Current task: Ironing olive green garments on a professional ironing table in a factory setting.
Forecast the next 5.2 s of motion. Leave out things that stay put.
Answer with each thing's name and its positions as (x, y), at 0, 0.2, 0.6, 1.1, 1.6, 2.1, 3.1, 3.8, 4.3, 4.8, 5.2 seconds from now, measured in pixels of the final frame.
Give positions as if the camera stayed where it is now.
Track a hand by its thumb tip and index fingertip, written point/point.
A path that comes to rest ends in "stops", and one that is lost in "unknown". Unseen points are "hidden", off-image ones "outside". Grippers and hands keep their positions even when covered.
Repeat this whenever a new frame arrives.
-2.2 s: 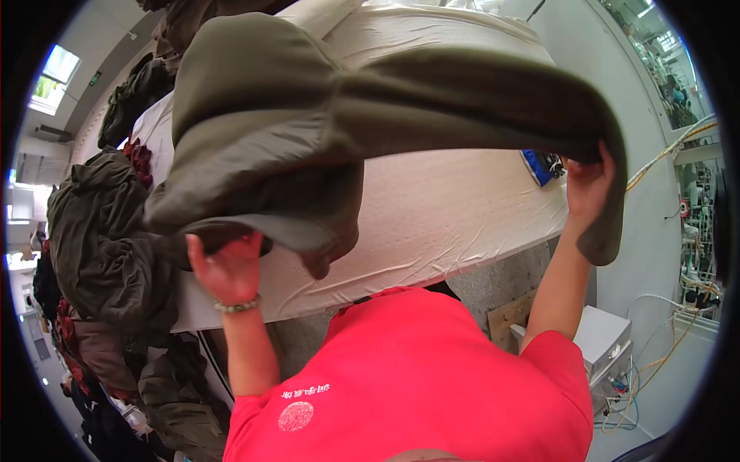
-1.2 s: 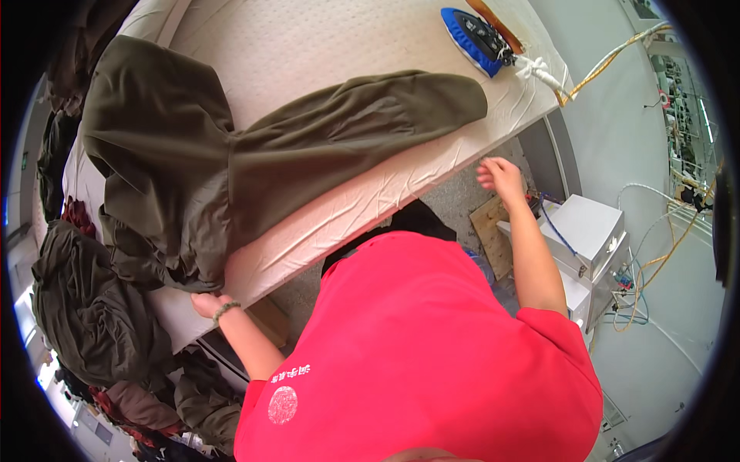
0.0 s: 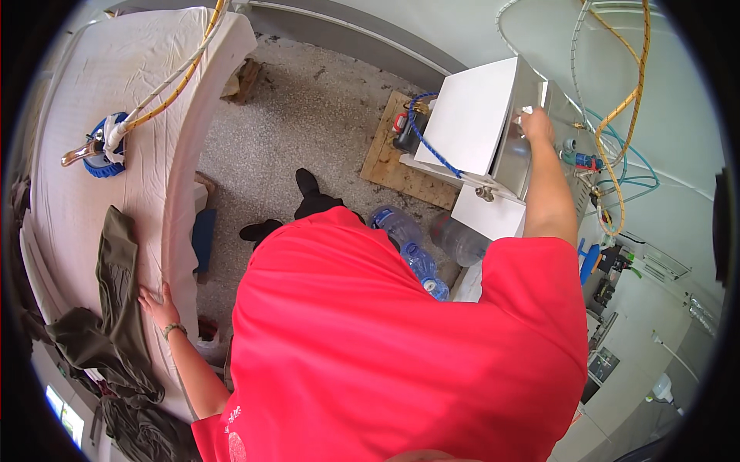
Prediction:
olive green hoodie with elbow patches: (113, 329) (113, 329) (113, 329) (113, 329) (113, 329) (113, 329) (98, 362) (90, 363) (127, 357) (150, 341) (159, 334)
metal steam boiler lid: (523, 129) (529, 131) (533, 132) (526, 131) (519, 131) (484, 194) (484, 194) (484, 194) hidden hidden hidden
right hand: (527, 114)/(534, 114) (534, 112)/(538, 111) (536, 112)/(537, 113) (534, 114)/(535, 116) (528, 117)/(531, 118) (269, 149)/(262, 132) (101, 177)/(112, 159) (80, 192)/(82, 174) (116, 207)/(115, 191) (116, 204)/(122, 192) (117, 196)/(122, 185)

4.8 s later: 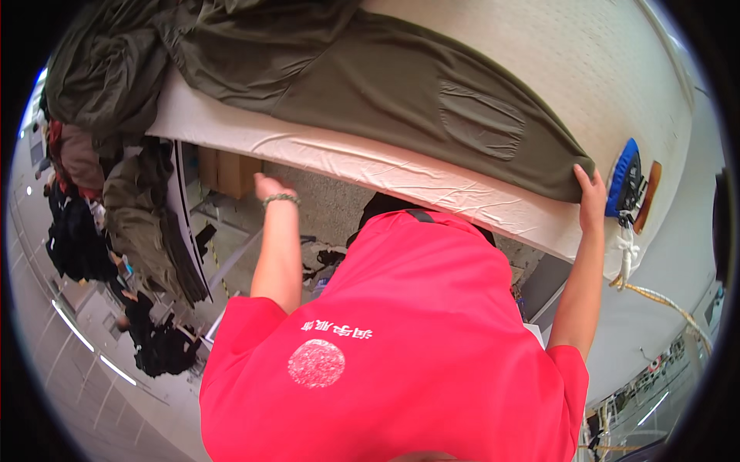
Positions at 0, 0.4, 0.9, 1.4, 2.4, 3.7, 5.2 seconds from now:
olive green hoodie with elbow patches: (330, 67) (332, 75) (339, 56) (365, 63) (353, 71) (343, 87) (389, 84)
left hand: (265, 165)/(280, 159) (331, 138)/(350, 125) (245, 131)/(258, 137) (273, 105)/(281, 111) (300, 110)/(288, 107) (287, 126)/(295, 142) (409, 53)/(413, 40)
right hand: (580, 167)/(577, 160) (583, 167)/(582, 159) (576, 169)/(572, 161) (594, 195)/(594, 176) (586, 201)/(582, 183) (574, 227)/(573, 213) (578, 184)/(570, 184)

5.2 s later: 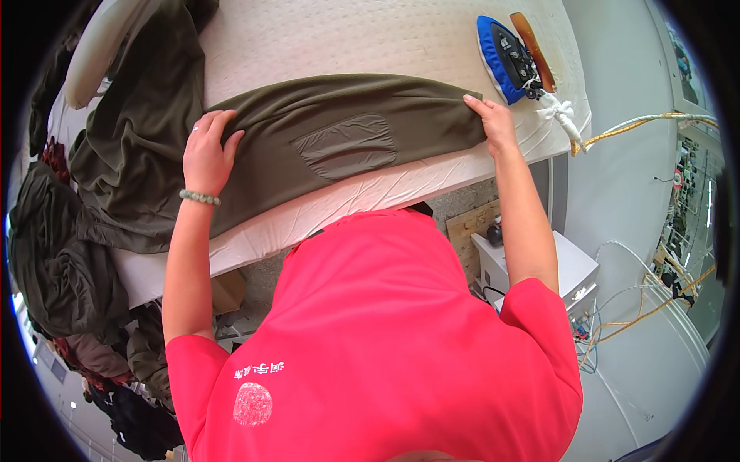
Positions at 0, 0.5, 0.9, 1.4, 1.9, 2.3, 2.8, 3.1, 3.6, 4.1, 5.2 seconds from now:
olive green hoodie with elbow patches: (237, 167) (219, 168) (246, 170) (231, 174) (229, 180) (218, 179) (189, 163) (192, 161) (171, 172) (208, 170) (219, 170)
left hand: (237, 130)/(232, 118) (230, 130)/(224, 125) (258, 98)/(253, 91) (238, 113)/(239, 96) (236, 100)/(235, 94) (213, 111)/(210, 104) (257, 127)/(256, 119) (267, 126)/(265, 116) (232, 137)/(224, 109) (320, 144)/(315, 108) (303, 107)/(277, 87)
right hand: (466, 97)/(462, 103) (466, 105)/(467, 109) (426, 90)/(430, 81) (396, 101)/(401, 80) (366, 84)/(365, 76) (334, 105)/(326, 89) (352, 104)/(351, 92) (338, 127)/(335, 98) (297, 144)/(301, 91) (400, 124)/(407, 92) (469, 114)/(463, 94)

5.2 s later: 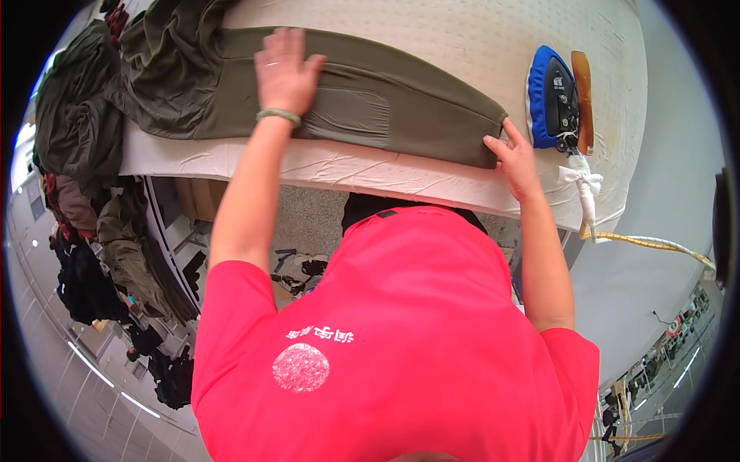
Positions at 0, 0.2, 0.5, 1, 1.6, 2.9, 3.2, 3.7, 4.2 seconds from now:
olive green hoodie with elbow patches: (231, 87) (242, 80) (239, 80) (238, 81) (242, 81) (213, 73) (222, 71) (237, 85) (237, 85)
left hand: (328, 62)/(313, 35) (355, 81)/(357, 62) (418, 100)/(418, 87) (401, 89)/(394, 83) (432, 100)/(434, 69) (332, 37)/(326, 30) (333, 34)/(326, 28) (332, 80)/(337, 38) (319, 114)/(329, 97)
right hand: (486, 138)/(494, 120) (479, 122)/(477, 115) (475, 117)/(472, 119) (482, 113)/(474, 118) (456, 124)/(475, 91) (289, 135)/(288, 112) (293, 114)/(293, 95) (352, 84)/(368, 38) (343, 125)/(344, 93)

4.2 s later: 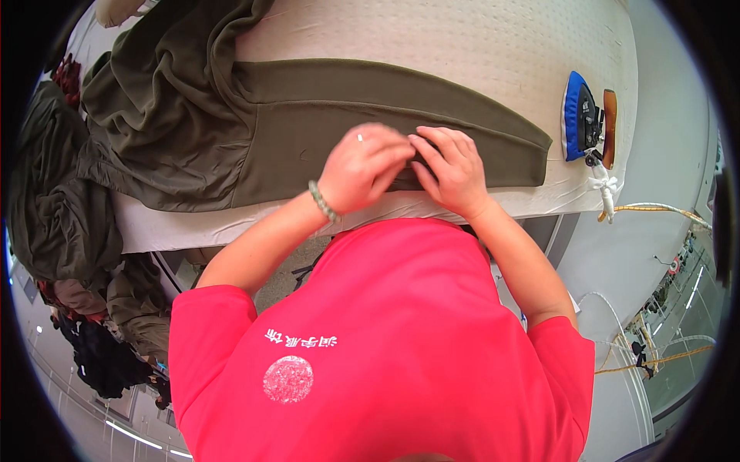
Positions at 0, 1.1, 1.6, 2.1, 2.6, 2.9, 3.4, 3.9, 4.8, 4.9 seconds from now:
olive green hoodie with elbow patches: (254, 129) (254, 129) (254, 129) (259, 122) (260, 119) (270, 125) (295, 127) (298, 132) (303, 155) (303, 155)
left hand: (399, 163)/(411, 146) (379, 139)/(374, 89) (388, 107)/(384, 67) (478, 147)/(479, 107) (428, 199)/(426, 167) (479, 152)/(483, 121) (490, 140)/(501, 117) (482, 140)/(494, 118) (396, 111)/(377, 75) (395, 112)/(374, 77)
right hand: (416, 168)/(416, 136) (486, 142)/(505, 114) (542, 164)/(550, 138) (528, 155)/(529, 131) (527, 149)/(525, 125) (530, 139)/(525, 132) (526, 136)/(519, 134) (524, 134)/(516, 133) (503, 166)/(521, 130) (508, 165)/(525, 129)

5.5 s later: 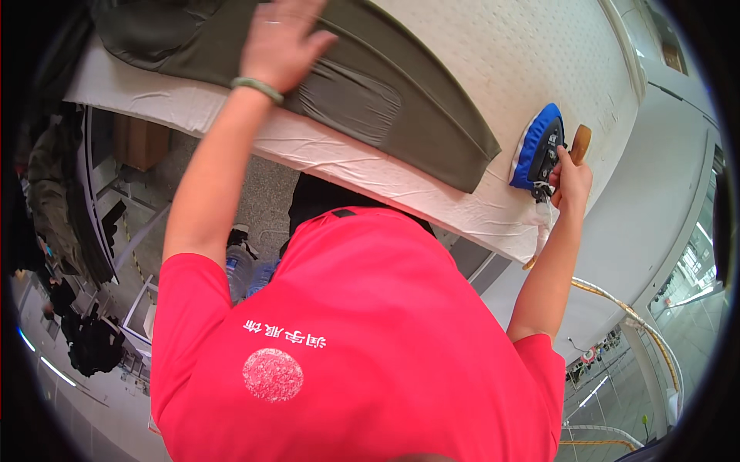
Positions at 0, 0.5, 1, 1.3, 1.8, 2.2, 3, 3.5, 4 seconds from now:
olive green hoodie with elbow patches: (231, 46) (233, 44) (192, 54) (219, 48) (226, 39) (226, 39) outside (334, 108) (210, 129)
blue steam iron with wooden handle: (546, 150) (446, 108) (250, 21) (375, 78) (444, 95) (379, 79) (547, 144) (571, 165) (571, 165)
left hand: (328, 36)/(322, 0) (181, 68)/(184, 75) (167, 73)/(175, 74) (172, 76)/(175, 76) (339, 169)/(361, 130) (238, 118)/(233, 92) outside (80, 208)/(91, 198) unknown
right hand: (562, 146)/(563, 157) (461, 106)/(476, 91) (263, 5)/outside (372, 86)/(393, 62) (448, 93)/(475, 78) (404, 79)/(423, 56) (563, 139)/(567, 146) (518, 57)/(520, 47) (613, 39)/(605, 14)

